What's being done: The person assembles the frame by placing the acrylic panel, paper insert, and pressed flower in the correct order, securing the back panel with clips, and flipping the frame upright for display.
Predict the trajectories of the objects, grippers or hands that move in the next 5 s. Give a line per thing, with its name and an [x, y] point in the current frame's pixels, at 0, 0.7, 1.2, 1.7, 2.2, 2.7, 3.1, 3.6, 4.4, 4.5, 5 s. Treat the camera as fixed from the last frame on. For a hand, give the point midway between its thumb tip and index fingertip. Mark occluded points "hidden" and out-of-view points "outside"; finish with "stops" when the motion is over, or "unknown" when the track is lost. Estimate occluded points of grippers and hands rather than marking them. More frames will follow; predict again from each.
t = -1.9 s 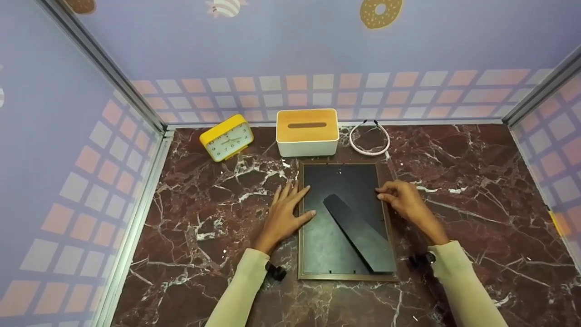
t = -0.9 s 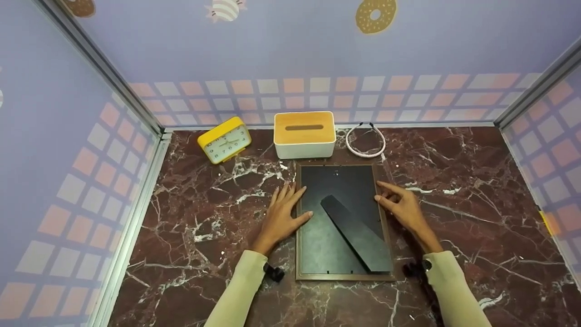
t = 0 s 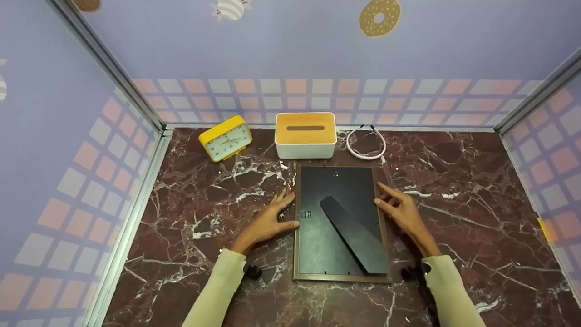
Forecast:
left hand: [294, 204] [295, 207] [296, 207] [297, 207] [296, 199] [302, 177] [315, 169] [319, 167] stops

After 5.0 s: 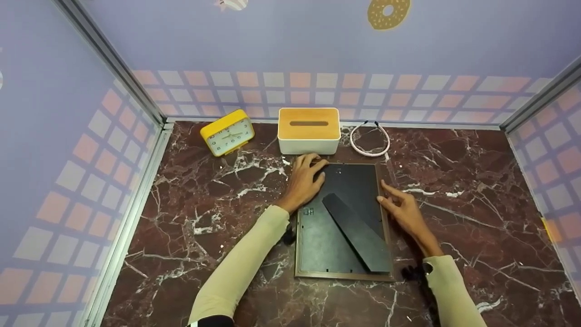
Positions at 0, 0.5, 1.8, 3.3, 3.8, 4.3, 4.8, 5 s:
left hand: [323, 164] [324, 163] [324, 165] [324, 165] [321, 164] [277, 166] [248, 191] [245, 193]
right hand: [376, 186] [376, 186] [346, 166] [340, 168] [345, 166] [399, 182] [431, 202] [433, 204]

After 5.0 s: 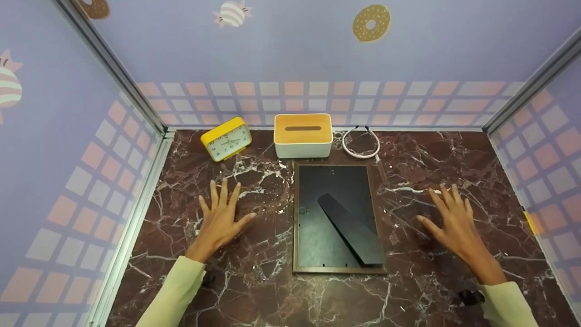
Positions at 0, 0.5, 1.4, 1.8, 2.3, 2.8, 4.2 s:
left hand: [244, 195] [244, 195] [246, 193] [258, 200] [285, 196] [292, 177] [294, 153]
right hand: [420, 200] [420, 198] [420, 194] [398, 202] [346, 223] [347, 224] [352, 218]

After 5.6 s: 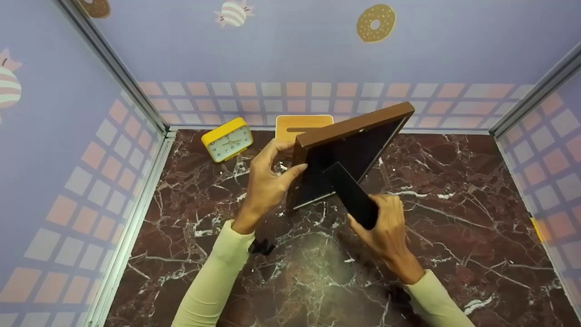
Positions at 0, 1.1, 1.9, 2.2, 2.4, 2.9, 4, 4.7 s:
brown wooden picture frame: [343, 162] [363, 171] [365, 187] stops
left hand: [300, 153] [327, 197] [354, 218] [354, 218] [351, 215] [330, 185] [325, 180] [327, 176]
right hand: [358, 201] [368, 207] [380, 220] [391, 218] [397, 217] [382, 204] [385, 204] [406, 211]

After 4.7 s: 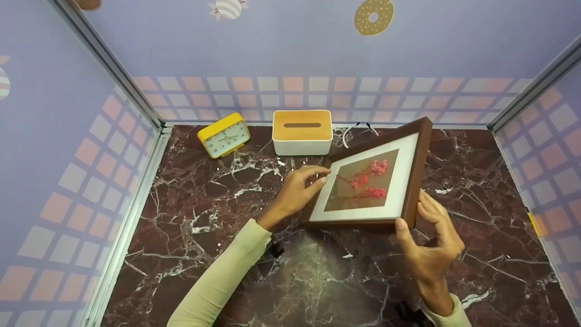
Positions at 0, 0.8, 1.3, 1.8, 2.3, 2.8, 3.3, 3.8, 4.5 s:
brown wooden picture frame: [363, 182] [356, 193] [350, 194] [348, 195] [347, 193] [343, 195] [337, 196] stops
left hand: [325, 171] [330, 150] [325, 152] [321, 154] [305, 162] [290, 178] [282, 192] [282, 198] [282, 198]
right hand: [404, 206] [418, 207] [410, 207] [380, 230] [395, 215] [399, 193] [393, 178] [388, 170] [387, 168]

